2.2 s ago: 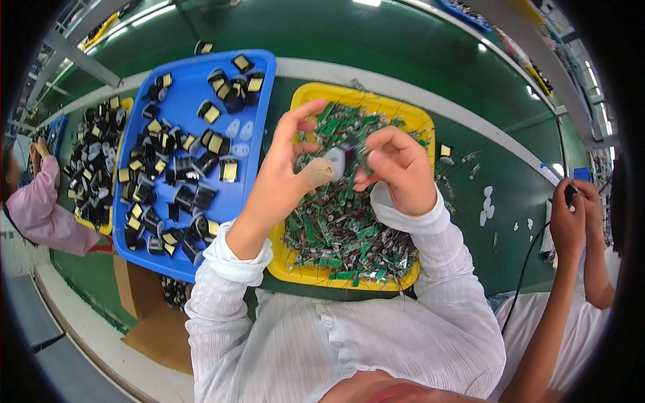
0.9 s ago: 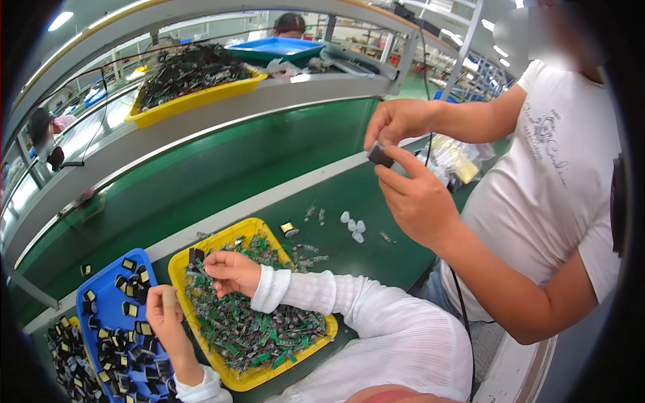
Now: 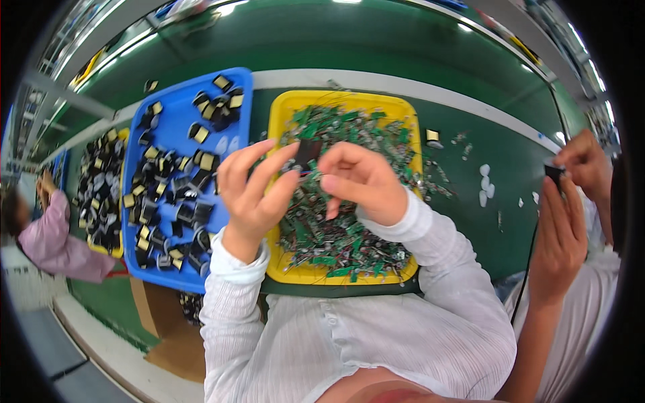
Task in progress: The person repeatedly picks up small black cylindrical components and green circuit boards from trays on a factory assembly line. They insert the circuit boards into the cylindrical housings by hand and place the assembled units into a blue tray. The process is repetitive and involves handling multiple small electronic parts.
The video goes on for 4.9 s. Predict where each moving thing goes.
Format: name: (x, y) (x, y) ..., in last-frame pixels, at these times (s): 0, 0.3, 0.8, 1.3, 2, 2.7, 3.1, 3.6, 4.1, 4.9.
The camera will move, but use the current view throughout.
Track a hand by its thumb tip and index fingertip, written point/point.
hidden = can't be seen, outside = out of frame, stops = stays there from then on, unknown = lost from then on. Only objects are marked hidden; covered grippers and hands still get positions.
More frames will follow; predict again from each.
black housing with grey cap and yellow pad: (307, 154) (306, 157) (282, 155) (285, 161) (296, 172) (285, 174) (291, 162) (290, 172) (309, 151) (306, 71)
green circuit board with wires: (315, 176) (312, 179) (300, 171) (299, 171) (298, 176) (297, 180) (304, 175) (302, 185) (317, 164) (338, 67)
black housing with grey cap and yellow pad: (207, 161) (207, 161) (207, 161) (207, 161) (207, 161) (207, 161) (207, 161) (207, 161) (207, 161) (232, 152)
left hand: (293, 171)/(293, 171) (316, 183)/(305, 169) (298, 169)/(295, 136) (296, 169)/(297, 140) (299, 168)/(304, 143) (307, 178)/(301, 151) (325, 189)/(313, 141) (316, 195)/(313, 146) (308, 173)/(293, 136) (202, 146)/(194, 153)
right hand: (324, 181)/(320, 173) (336, 181)/(331, 173) (329, 184)/(329, 170) (334, 184)/(331, 170) (330, 181)/(332, 167) (326, 187)/(328, 175) (329, 188)/(332, 178) (335, 192)/(336, 183) (357, 163)/(360, 156) (350, 134)/(342, 118)

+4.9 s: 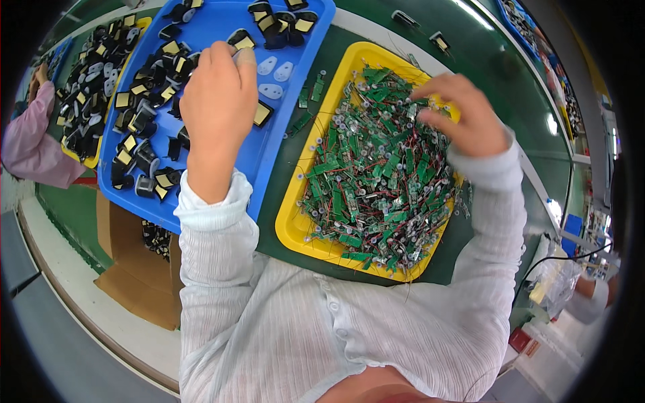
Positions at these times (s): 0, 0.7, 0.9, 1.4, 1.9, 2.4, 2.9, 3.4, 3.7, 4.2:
black housing with grey cap and yellow pad: (288, 75) (346, 82) (369, 90) (406, 135) (407, 134) (409, 143) (415, 144) (405, 136) (405, 141) (387, 146)
green circuit board with wires: hidden hidden (411, 197) (421, 167) (423, 164) (402, 178) (409, 170) (397, 162) (394, 164) (411, 173)
left hand: (249, 54)/(233, 59) (335, 85)/(337, 83) (361, 110)/(359, 94) (396, 174)/(397, 133) (400, 174)/(400, 139) (388, 166)/(397, 146) (395, 169)/(403, 147) (389, 156)/(395, 140) (389, 159)/(395, 139) (391, 161)/(396, 126)
right hand: (424, 118)/(424, 99) (428, 189)/(441, 177) (408, 210)/(423, 198) (428, 178)/(437, 166) (419, 177)/(438, 166) (390, 192)/(407, 180) (407, 175)/(408, 165) (398, 173)/(401, 160) (395, 175)/(397, 164) (412, 188)/(415, 173)

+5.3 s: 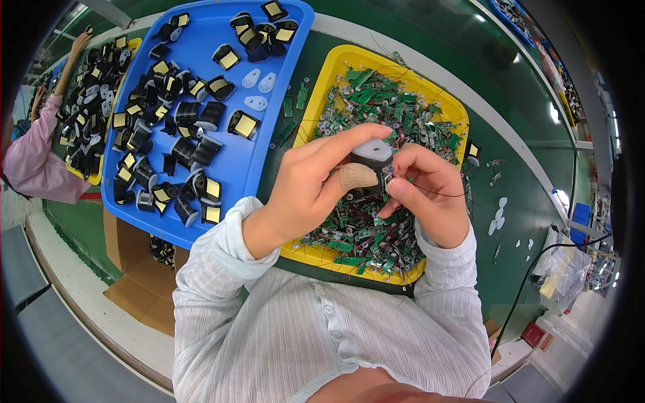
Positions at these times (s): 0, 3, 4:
black housing with grey cap and yellow pad: (372, 162) outside outside
left hand: (372, 176)/(374, 126) (135, 254)/(99, 229) (209, 120)/(192, 92)

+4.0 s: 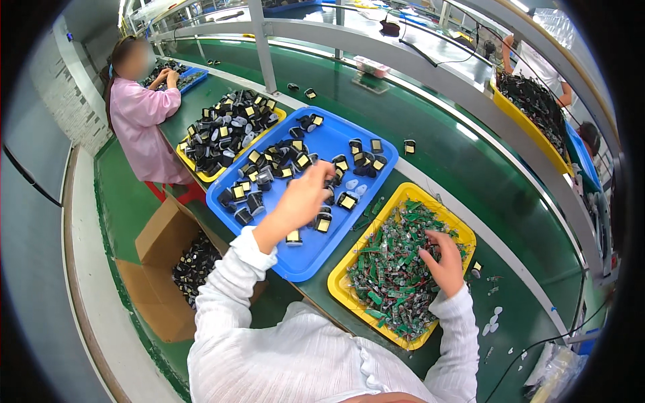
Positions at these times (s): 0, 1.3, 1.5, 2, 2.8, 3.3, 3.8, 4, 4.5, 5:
black housing with grey cap and yellow pad: (334, 175) (392, 203) (392, 200) (400, 214) (414, 227) (416, 229) stops
green circuit board with wires: hidden hidden hidden (430, 225) (413, 244) (411, 247) (412, 248) (412, 248) (413, 248) (419, 250)
left hand: (329, 193)/(330, 173) (389, 207)/(388, 209) (385, 204)/(387, 203) (397, 228)/(397, 215) (406, 246)/(409, 229) (408, 249)/(409, 234) (407, 251)/(408, 235) (404, 248)/(407, 236) (406, 245)/(408, 234) (408, 251)/(410, 236)
right hand: (421, 255)/(430, 233) (421, 228)/(422, 221) (410, 227)/(407, 218) (426, 232)/(430, 225) (416, 243)/(412, 254) (414, 245)/(408, 251) (415, 246)/(416, 255) (411, 248)/(413, 254) stops

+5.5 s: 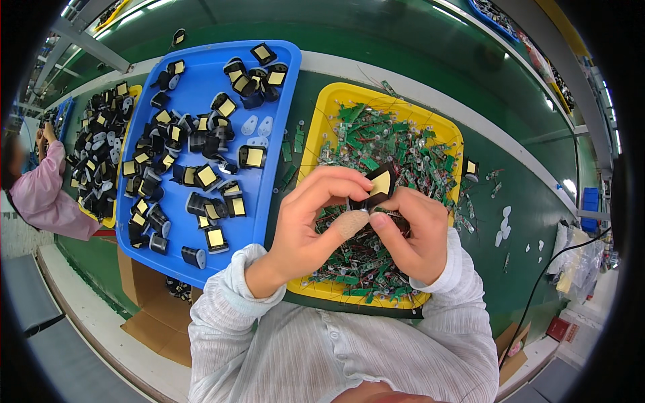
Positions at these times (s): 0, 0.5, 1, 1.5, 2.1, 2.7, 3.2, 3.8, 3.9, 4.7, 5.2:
black housing with grey cap and yellow pad: (376, 186) (371, 189) (359, 190) (367, 203) (358, 219) (352, 220) (345, 207) (357, 221) (357, 220) (357, 219) (359, 201)
green circuit board with wires: (381, 212) (372, 213) (367, 215) (373, 225) (385, 222) (377, 223) (371, 226) (379, 232) (379, 230) (378, 228) (372, 221)
left hand: (361, 218)/(362, 196) (358, 218)/(361, 199) (352, 213)/(353, 194) (359, 221)/(358, 186) (357, 222)/(365, 187) (354, 215)/(361, 186) (353, 210)/(358, 180) (350, 201)/(366, 186) (349, 200)/(364, 186) (358, 219)/(364, 187) (363, 222)/(366, 160)
right hand: (373, 223)/(376, 212) (377, 215)/(371, 210) (372, 223)/(366, 211) (381, 226)/(374, 214) (384, 231)/(383, 213) (386, 229)/(387, 211) (380, 226)/(384, 209) (386, 220)/(386, 205) (384, 219)/(384, 204) (373, 225)/(371, 217) (369, 224)/(378, 214)

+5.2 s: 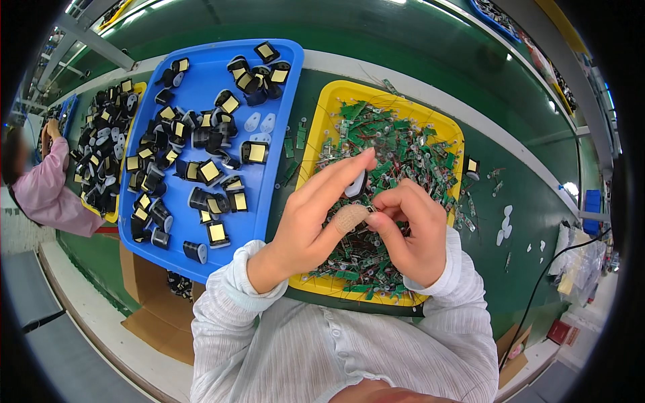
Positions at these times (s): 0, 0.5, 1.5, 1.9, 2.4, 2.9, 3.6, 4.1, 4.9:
black housing with grey cap and yellow pad: (356, 187) (354, 198) (347, 202) (414, 50) (393, 47) stops
green circuit board with wires: (369, 208) (366, 218) (359, 224) (422, 56) (406, 56) stops
black housing with grey cap and yellow pad: (255, 153) (255, 153) (255, 153) (258, 153) (276, 126) (270, 136) (343, 165) (350, 172) (350, 172)
green circuit board with wires: hidden hidden hidden hidden hidden hidden (377, 186) (365, 193) (358, 198)
left hand: (362, 215)/(366, 154) (366, 232)/(378, 171) (361, 216)/(375, 175) (246, 168)/(250, 151) (280, 150)/(267, 135) (291, 149)/(270, 131) (347, 194)/(341, 163) (356, 215)/(346, 178) (349, 209)/(344, 182)
right hand: (368, 218)/(378, 208) (371, 226)/(377, 213) (377, 222)/(377, 209) (424, 68)/(424, 63) (436, 114)/(433, 96) (376, 133)/(371, 123) (387, 185)/(372, 187) (373, 207)/(366, 189) (379, 214)/(364, 200)

